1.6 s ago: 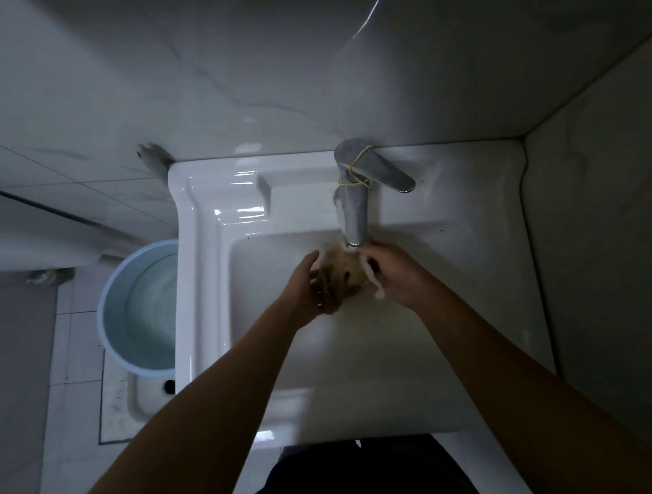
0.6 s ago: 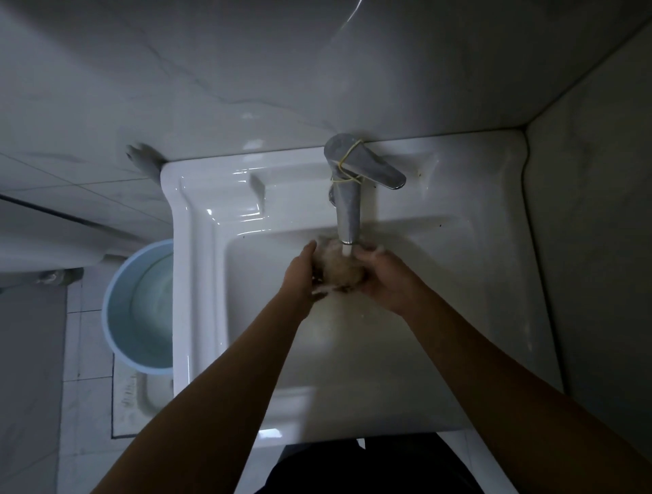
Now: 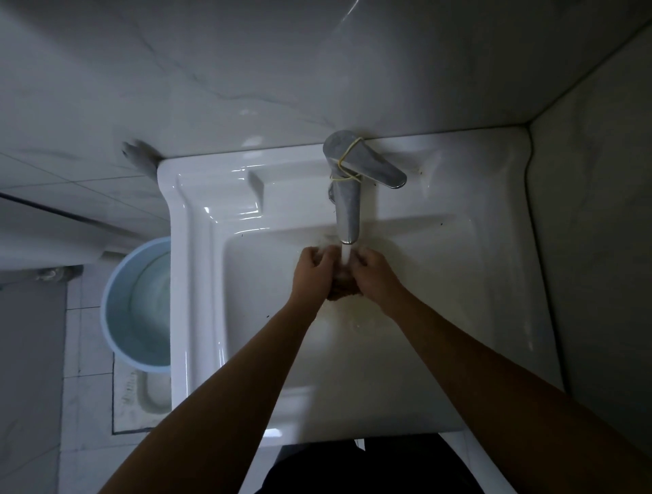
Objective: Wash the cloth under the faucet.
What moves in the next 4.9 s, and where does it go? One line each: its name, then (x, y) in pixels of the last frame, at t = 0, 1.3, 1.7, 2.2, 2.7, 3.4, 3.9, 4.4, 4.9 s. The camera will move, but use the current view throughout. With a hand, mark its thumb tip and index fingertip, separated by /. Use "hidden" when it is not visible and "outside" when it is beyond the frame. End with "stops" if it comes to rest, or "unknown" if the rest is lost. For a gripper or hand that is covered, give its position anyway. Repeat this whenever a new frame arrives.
left hand: (330, 248)/(331, 253) (330, 273)/(335, 246) (334, 257)/(338, 262) (331, 248)/(342, 266) (331, 254)/(340, 259) (316, 267)/(311, 252) (327, 245)/(330, 254) (331, 242)/(344, 255) (330, 249)/(338, 259)

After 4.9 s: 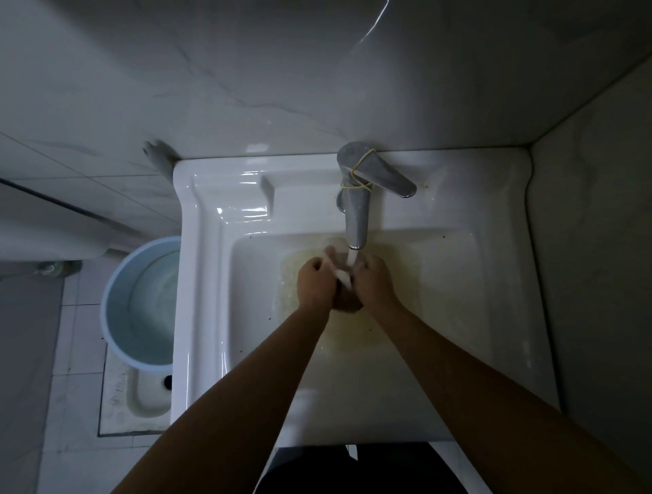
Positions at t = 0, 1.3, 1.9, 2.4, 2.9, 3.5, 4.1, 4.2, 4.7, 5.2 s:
brown cloth: (345, 290) (338, 288) (314, 313) (349, 316) (349, 323) (334, 332) (331, 317) (333, 311) (335, 304) (341, 323)
chrome faucet lever handle: (382, 172) (382, 172) (385, 186) stops
left hand: (336, 255)/(342, 265) (338, 271)/(338, 276) (304, 278)/(313, 302) (319, 308)/(331, 293) (315, 313)/(332, 302) (331, 314)/(346, 286) (321, 336)/(306, 339) (331, 338)/(312, 345) (318, 317)/(325, 267) (325, 324)/(313, 317)
right hand: (354, 254)/(348, 271) (385, 239)/(373, 241) (416, 221)/(397, 251) (361, 283)/(342, 297) (344, 323)/(335, 325) (320, 357)/(340, 360) (339, 330)/(350, 321) (338, 313)/(344, 295) (339, 299)/(339, 312) (339, 327)/(365, 329)

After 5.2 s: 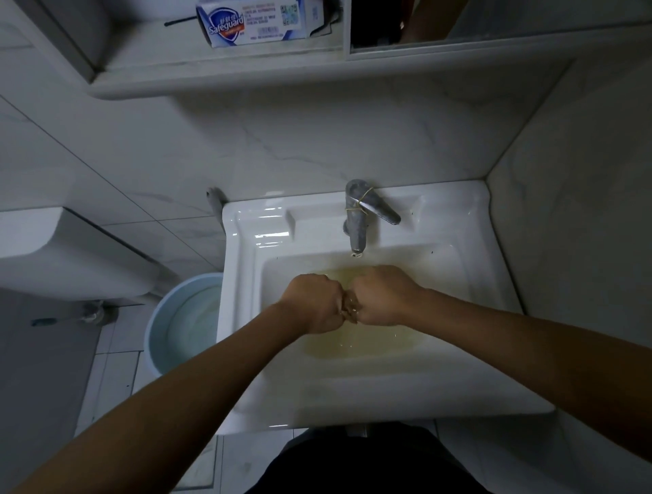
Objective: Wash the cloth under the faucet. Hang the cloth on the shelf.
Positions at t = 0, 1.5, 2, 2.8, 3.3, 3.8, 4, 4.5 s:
brown cloth: (350, 305) (354, 320) (333, 296) (318, 272) (330, 287) (327, 301) (332, 324) (339, 370)
left hand: (338, 306)/(328, 305) (335, 317)/(343, 307) (307, 279)/(333, 282) (308, 278)/(300, 280) (286, 241)/(286, 248) (295, 249)/(294, 255) (298, 262)/(299, 270) (265, 364)/(274, 370)
right hand: (349, 306)/(368, 306) (381, 326)/(375, 340) (346, 285)/(349, 283) (348, 260)/(342, 255) (378, 252)/(375, 264) (357, 306)/(373, 323) (371, 300)/(375, 323) (342, 355)/(337, 355)

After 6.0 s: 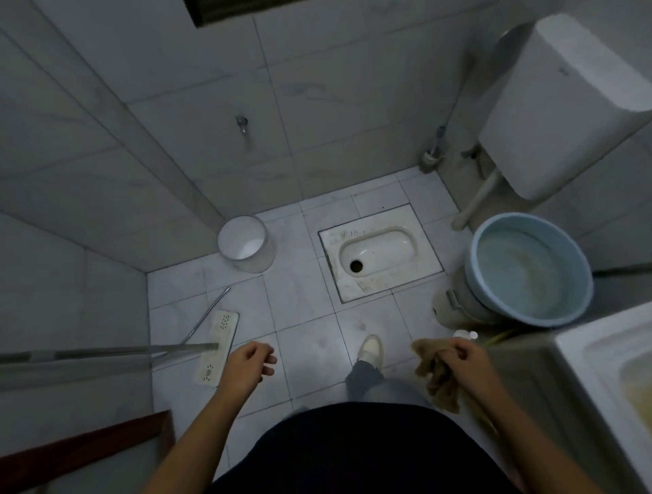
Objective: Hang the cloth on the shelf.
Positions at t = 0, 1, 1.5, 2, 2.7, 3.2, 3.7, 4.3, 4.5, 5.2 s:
brown cloth: (438, 371) (402, 201) (425, 175) (440, 125) (494, 43) outside outside hidden hidden hidden
left hand: (266, 348)/(276, 355) (286, 153)/(291, 161) (321, 121)/(320, 130) (341, 105)/(338, 113) (500, 10)/(497, 12) outside outside unknown
right hand: (443, 351)/(438, 355) (412, 203)/(406, 200) (437, 171)/(430, 173) (449, 126)/(445, 122) (526, 28)/(518, 30) outside outside unknown

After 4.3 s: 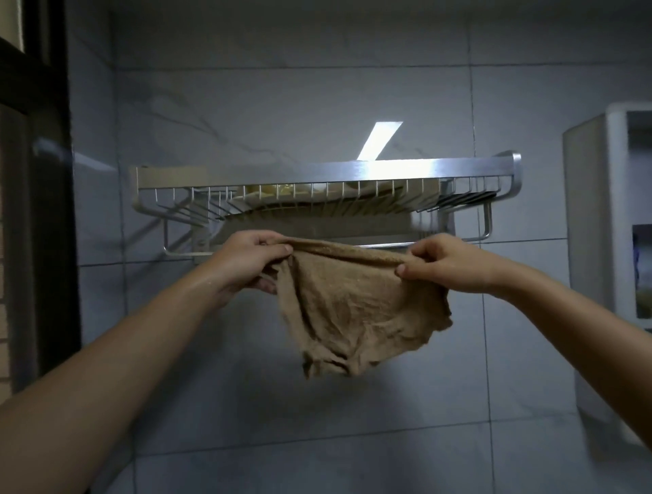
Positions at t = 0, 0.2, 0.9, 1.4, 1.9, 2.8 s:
brown cloth: (357, 300) (361, 270) (359, 282) (359, 281) (360, 276) (373, 279)
left hand: (291, 247)/(298, 248) (290, 225)/(286, 225) (291, 235)/(283, 249) (322, 275)/(324, 245) (307, 268)/(303, 245) (335, 267)/(316, 252)
right hand: (395, 267)/(403, 278) (395, 229)/(399, 232) (396, 227)/(395, 227) (398, 265)/(399, 244) (412, 263)/(409, 240) (424, 265)/(419, 239)

